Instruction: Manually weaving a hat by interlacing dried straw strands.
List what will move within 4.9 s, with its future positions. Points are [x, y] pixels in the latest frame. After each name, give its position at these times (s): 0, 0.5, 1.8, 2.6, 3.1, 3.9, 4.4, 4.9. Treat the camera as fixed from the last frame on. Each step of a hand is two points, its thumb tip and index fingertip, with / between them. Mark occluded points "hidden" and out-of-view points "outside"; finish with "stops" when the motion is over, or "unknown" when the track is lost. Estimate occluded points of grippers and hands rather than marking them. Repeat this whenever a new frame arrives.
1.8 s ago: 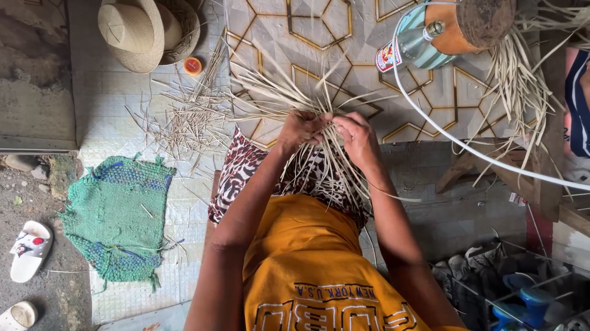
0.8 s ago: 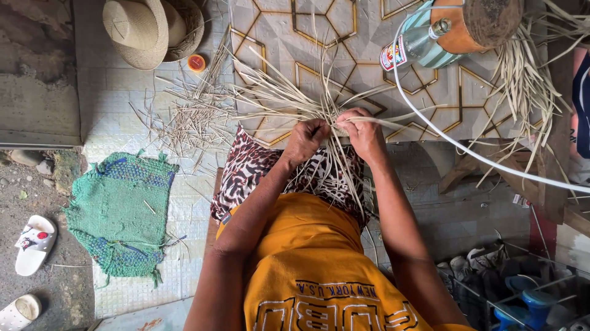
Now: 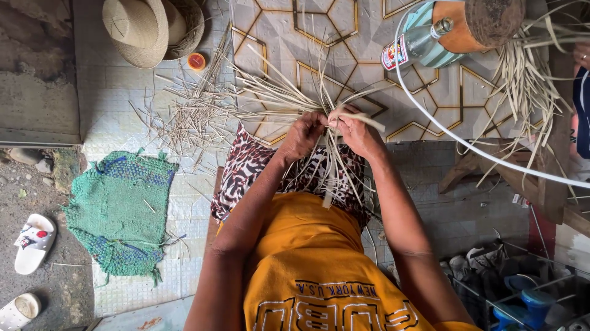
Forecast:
left hand: [323, 128]/[326, 124] [331, 130]/[331, 125] [336, 128]/[332, 133] [337, 132]/[335, 135] [335, 130]/[335, 134] [331, 125]/[329, 131] [331, 121]/[329, 120] [320, 119]/[321, 119]
right hand: [329, 124]/[330, 122] [331, 126]/[330, 122] [336, 121]/[333, 119] [336, 118]/[337, 111] [340, 119]/[341, 117] [329, 133]/[329, 134] [333, 120]/[327, 115] [322, 130]/[316, 130]

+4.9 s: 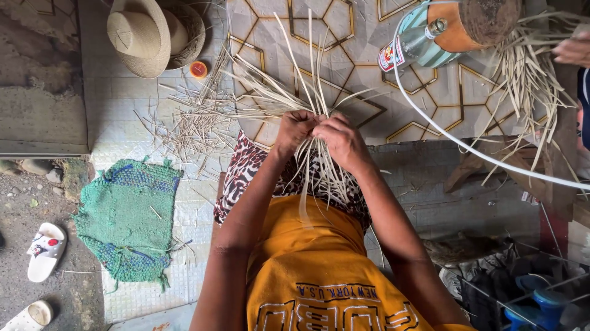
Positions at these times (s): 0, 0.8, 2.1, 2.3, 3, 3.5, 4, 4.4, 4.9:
partly woven straw hat with loose strands: [321, 121] [326, 129] [326, 130] [325, 131] [325, 130] [327, 131] [328, 127] [333, 133] [332, 123]
left hand: [317, 122]/[318, 122] [318, 129]/[321, 130] [322, 134]/[323, 130] [319, 131]/[326, 131] [320, 130]/[327, 135] [328, 133]/[326, 142] [326, 130]/[326, 137] [328, 134]/[330, 135] [330, 131]/[332, 142]
right hand: [320, 133]/[313, 132] [332, 134]/[328, 121] [320, 126]/[322, 123] [344, 126]/[320, 130] [329, 127]/[326, 126] [325, 124]/[326, 113] [331, 123]/[327, 124] [330, 124]/[335, 120] [332, 143]/[332, 144]

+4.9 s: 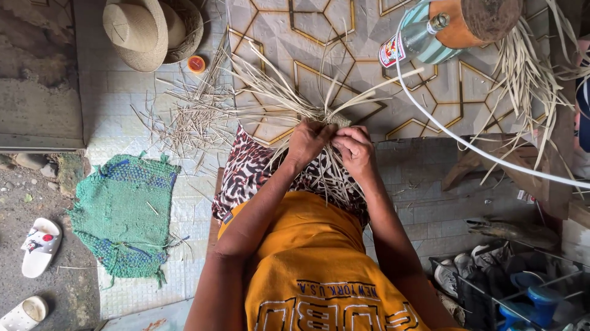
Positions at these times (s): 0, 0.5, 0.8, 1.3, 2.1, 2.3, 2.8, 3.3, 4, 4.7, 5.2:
partly woven straw hat with loose strands: [333, 120] [335, 127] [333, 127] [332, 134] [332, 132] [329, 133] [329, 134] [327, 130] [330, 135] [332, 137] [337, 140]
left hand: [332, 129]/[333, 140] [333, 127]/[333, 123] [330, 126]/[332, 127] [326, 126]/[325, 132] [323, 132]/[326, 134] [321, 132]/[323, 134] [317, 131]/[324, 128] [322, 128]/[327, 132] [327, 130]/[327, 133] [331, 132]/[328, 139] [339, 141]/[330, 149]
right hand: [332, 141]/[333, 142] [337, 122]/[333, 119] [338, 124]/[335, 121] [340, 131]/[332, 130] [330, 125]/[328, 123] [326, 127]/[324, 125] [327, 127]/[325, 125] [330, 131]/[326, 133] [331, 132]/[330, 132] [337, 137]/[333, 137] [338, 121]/[337, 118]

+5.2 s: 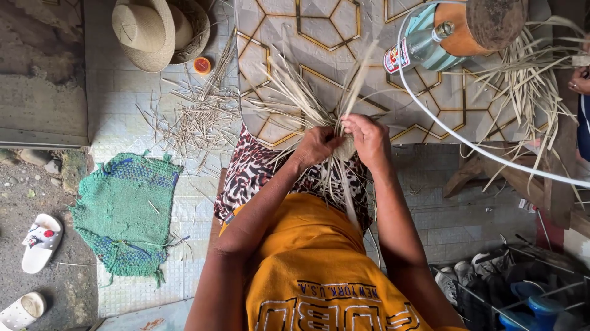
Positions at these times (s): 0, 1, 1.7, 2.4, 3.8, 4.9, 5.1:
partly woven straw hat with loose strands: [341, 141] [338, 131] [335, 123] [334, 126] [336, 134] stops
left hand: [342, 142]/[334, 150] [333, 124]/[334, 132] [335, 130]/[331, 127] [338, 129]/[336, 124] [328, 136]/[330, 137] [325, 132]/[330, 131] [331, 136]/[334, 133]
right hand: [342, 122]/[342, 119] [338, 122]/[340, 116] [340, 140]/[334, 138] [344, 126]/[336, 120] [344, 132]/[342, 128] [333, 131]/[333, 130] [333, 132]/[333, 130]

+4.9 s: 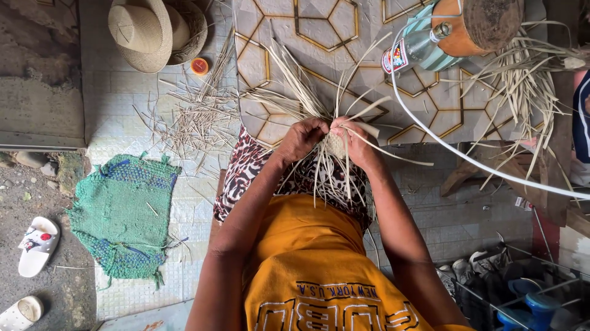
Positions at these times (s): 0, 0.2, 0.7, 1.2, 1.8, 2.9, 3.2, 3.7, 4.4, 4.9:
left hand: [323, 132]/[328, 132] [329, 136]/[332, 133] [333, 134]/[335, 135] [331, 130]/[334, 132] [338, 134]/[338, 135] [330, 134]/[333, 138] [337, 138]/[335, 140] [335, 133]/[335, 140] [338, 136]/[332, 142] [335, 138]/[335, 139]
right hand: [331, 131]/[331, 130] [331, 132]/[331, 130] [338, 134]/[336, 133] [338, 137]/[336, 138] [348, 126]/[338, 123] [336, 138]/[334, 140] [339, 131]/[339, 130] [342, 137]/[337, 140] [339, 130]/[341, 124] [344, 124]/[347, 120]

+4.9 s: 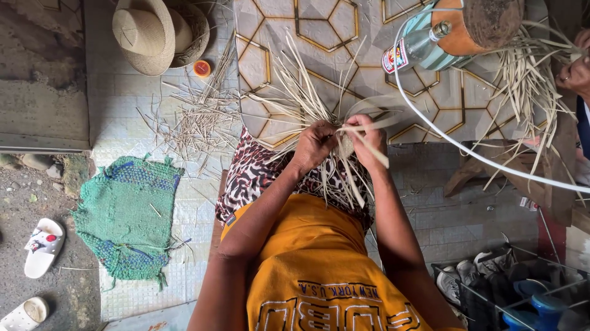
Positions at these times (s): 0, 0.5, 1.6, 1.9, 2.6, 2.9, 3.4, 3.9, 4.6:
partly woven straw hat with loose strands: [341, 140] [341, 141] [336, 120] [337, 122] [334, 128] [333, 130] [329, 132] [332, 134] [333, 127]
left hand: [337, 139]/[337, 140] [337, 139]/[339, 141] [336, 128]/[334, 141] [339, 128]/[333, 129] [339, 130]/[334, 126] [335, 133]/[333, 126] [333, 124]/[324, 129] [324, 137]/[328, 137] [329, 139]/[333, 141]
right hand: [346, 126]/[348, 122] [340, 134]/[342, 126] [340, 134]/[339, 135] [339, 135]/[337, 136] [339, 126]/[335, 123] [340, 127]/[336, 125] [340, 133]/[336, 131] [339, 133]/[334, 131] [340, 135]/[332, 136]

